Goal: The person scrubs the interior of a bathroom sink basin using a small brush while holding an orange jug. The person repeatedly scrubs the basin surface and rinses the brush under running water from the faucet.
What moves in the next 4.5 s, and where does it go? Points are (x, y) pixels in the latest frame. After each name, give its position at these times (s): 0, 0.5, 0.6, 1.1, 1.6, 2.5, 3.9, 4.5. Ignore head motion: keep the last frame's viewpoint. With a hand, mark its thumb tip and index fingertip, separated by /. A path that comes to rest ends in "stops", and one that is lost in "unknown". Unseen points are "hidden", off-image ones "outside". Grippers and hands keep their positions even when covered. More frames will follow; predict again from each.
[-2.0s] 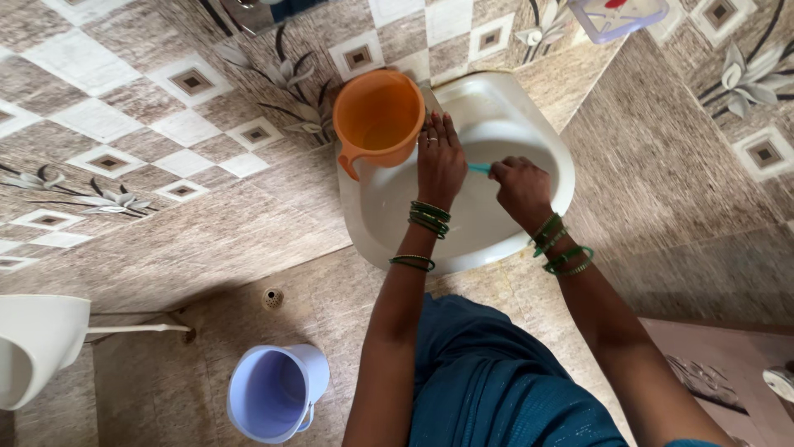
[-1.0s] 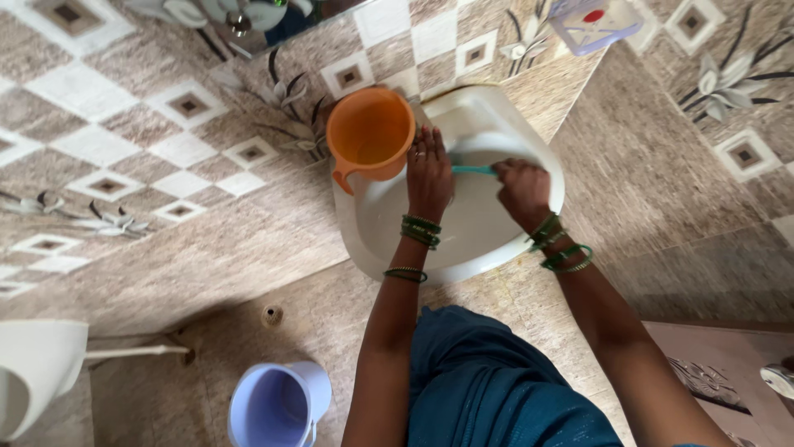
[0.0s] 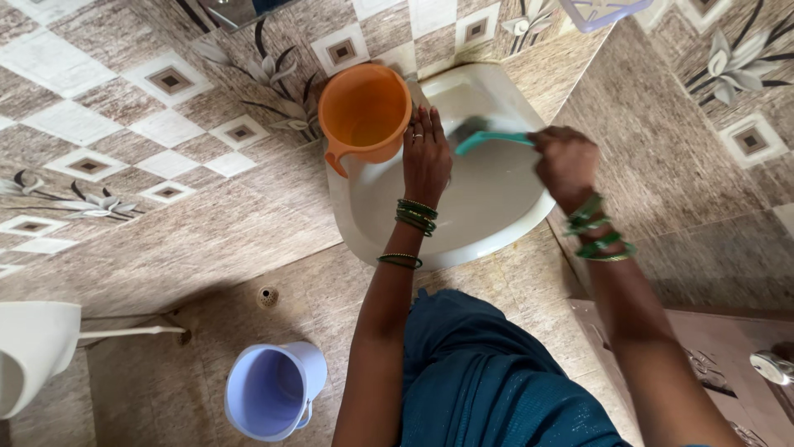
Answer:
teal scrub brush: (499, 137) (474, 157) (470, 161) (530, 146) (540, 200) (485, 210) (500, 215) (527, 141)
left hand: (435, 141)/(430, 109) (436, 140)/(429, 108) (436, 141)/(428, 109) (436, 141)/(429, 107) (437, 142)/(430, 107) (435, 144)/(428, 107) (442, 124)/(442, 99) (438, 129)/(433, 101)
right hand: (545, 139)/(527, 135) (505, 162)/(499, 155) (489, 170)/(488, 164) (559, 140)/(573, 152) (575, 204)/(590, 210) (516, 212)/(528, 208) (541, 229)/(532, 218) (561, 162)/(547, 140)

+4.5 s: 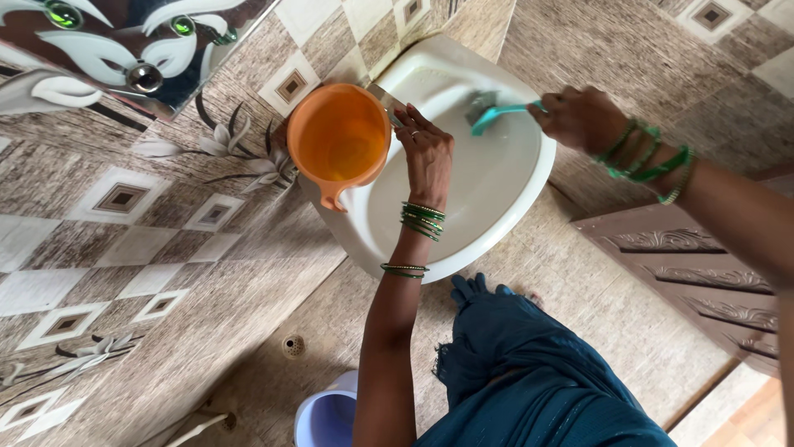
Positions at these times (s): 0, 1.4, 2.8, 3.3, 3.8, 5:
teal scrub brush: (511, 109) (522, 148) (490, 103) (444, 120) (454, 128) (388, 187)
right hand: (553, 119)/(532, 102) (557, 171)/(551, 151) (522, 90)/(523, 88) (473, 120)/(451, 112) (483, 132)/(463, 122) (446, 159)/(445, 161)

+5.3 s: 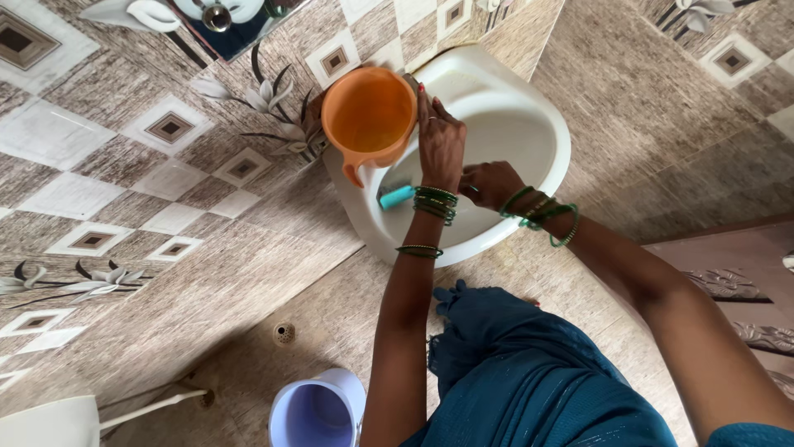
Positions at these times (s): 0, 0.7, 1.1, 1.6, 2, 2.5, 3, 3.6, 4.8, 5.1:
teal scrub brush: (403, 194) (404, 212) (417, 208) (434, 204) (448, 200) (520, 171) (445, 221) (508, 166) (468, 226) (538, 120)
left hand: (438, 112)/(431, 93) (436, 123)/(431, 97) (445, 120)/(447, 123) (449, 122)/(451, 123) (451, 118)/(452, 122) (448, 116)/(450, 125) (450, 113)/(448, 118) (452, 108)/(447, 99) (450, 110)/(439, 97) (448, 118)/(438, 96)
right hand: (459, 191)/(461, 191) (450, 229)/(457, 224) (451, 201)/(456, 197) (447, 224)/(446, 218) (453, 211)/(452, 206) (548, 190)/(548, 183) (461, 231)/(453, 223) (524, 181)/(528, 181) (502, 228)/(487, 224) (561, 133)/(555, 119)

